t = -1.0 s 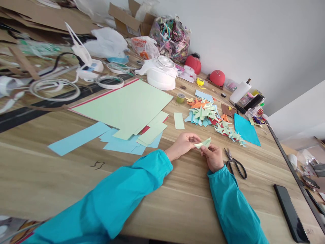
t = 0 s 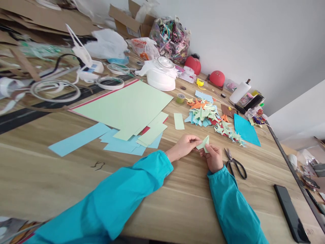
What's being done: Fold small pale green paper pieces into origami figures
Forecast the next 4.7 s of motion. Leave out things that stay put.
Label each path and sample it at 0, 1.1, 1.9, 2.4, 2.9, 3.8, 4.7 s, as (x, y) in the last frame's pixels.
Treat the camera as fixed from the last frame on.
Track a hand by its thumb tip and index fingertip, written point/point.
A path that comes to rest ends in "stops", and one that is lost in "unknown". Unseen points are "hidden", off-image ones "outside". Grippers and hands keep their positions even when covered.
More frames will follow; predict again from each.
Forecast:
left hand: (204, 142)/(204, 145) (205, 150)/(204, 146) (205, 142)/(205, 147) (205, 142)/(202, 144) (204, 145)/(205, 141) (203, 146)/(201, 140) (202, 140)/(203, 138)

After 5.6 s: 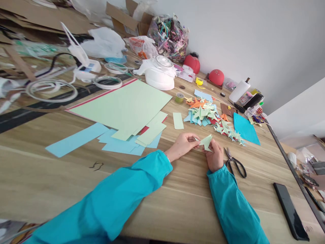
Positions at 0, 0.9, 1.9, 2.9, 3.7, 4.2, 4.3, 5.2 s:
left hand: (202, 142)/(201, 141) (203, 147)/(203, 146) (204, 148)/(203, 142) (205, 149)/(205, 143) (207, 145)/(204, 143) (205, 141)/(202, 145) (205, 141)/(202, 145) (203, 139)/(201, 142)
right hand: (212, 140)/(207, 143) (204, 143)/(203, 147) (203, 142)/(201, 149) (205, 143)/(202, 150) (204, 144)/(202, 147) stops

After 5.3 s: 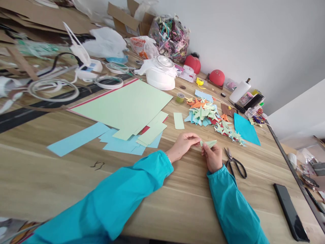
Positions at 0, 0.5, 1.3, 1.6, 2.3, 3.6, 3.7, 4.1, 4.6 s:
pale green origami figure: (209, 144) (209, 144) (208, 141) (207, 139) (200, 139) (200, 136) (200, 135) (200, 136) (203, 139)
left hand: (202, 139)/(201, 142) (202, 137)/(200, 143) (206, 145)/(202, 150) (205, 142)/(203, 146) (204, 142)/(201, 142) (204, 142)/(200, 134) (203, 141)/(199, 133) (203, 139)/(200, 134) (203, 140)/(202, 143)
right hand: (204, 144)/(203, 148) (204, 144)/(203, 147) (206, 143)/(203, 148) (209, 142)/(205, 147) (198, 147)/(197, 149) (208, 142)/(200, 148) (211, 141)/(202, 147) (206, 143)/(203, 148) (199, 145)/(199, 147)

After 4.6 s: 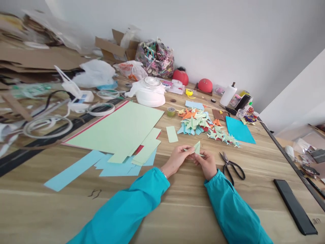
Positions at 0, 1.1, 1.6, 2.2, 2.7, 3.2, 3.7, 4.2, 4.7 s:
pale green origami figure: (197, 148) (198, 150) (198, 149) (197, 153) (196, 153) (195, 154) (197, 149) (189, 146) (194, 153)
left hand: (197, 149)/(197, 152) (195, 155)/(195, 148) (195, 154)/(196, 148) (197, 154)/(195, 154) (194, 150)/(192, 146) (189, 145)/(190, 144) (195, 152)/(193, 147) (188, 145)/(185, 142) (193, 150)/(191, 143)
right hand: (194, 155)/(195, 156) (198, 155)/(203, 146) (198, 154)/(200, 146) (201, 153)/(199, 151) (196, 156)/(196, 156) (197, 156)/(196, 159) (197, 155)/(194, 153) (194, 157)/(193, 151) (196, 156)/(196, 158)

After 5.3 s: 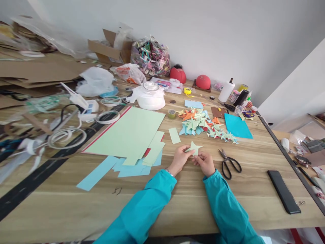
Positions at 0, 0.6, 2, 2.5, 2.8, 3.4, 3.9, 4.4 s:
black scissors: (227, 161) (227, 161) (206, 175) (204, 173) stops
right hand: (193, 156)/(193, 157) (194, 156)/(194, 162) (202, 172)/(201, 173) (200, 170)/(201, 178) stops

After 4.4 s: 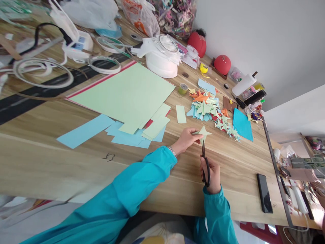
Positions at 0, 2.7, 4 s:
right hand: (202, 158)/(198, 164) (200, 159)/(197, 157) (201, 163)/(198, 161)

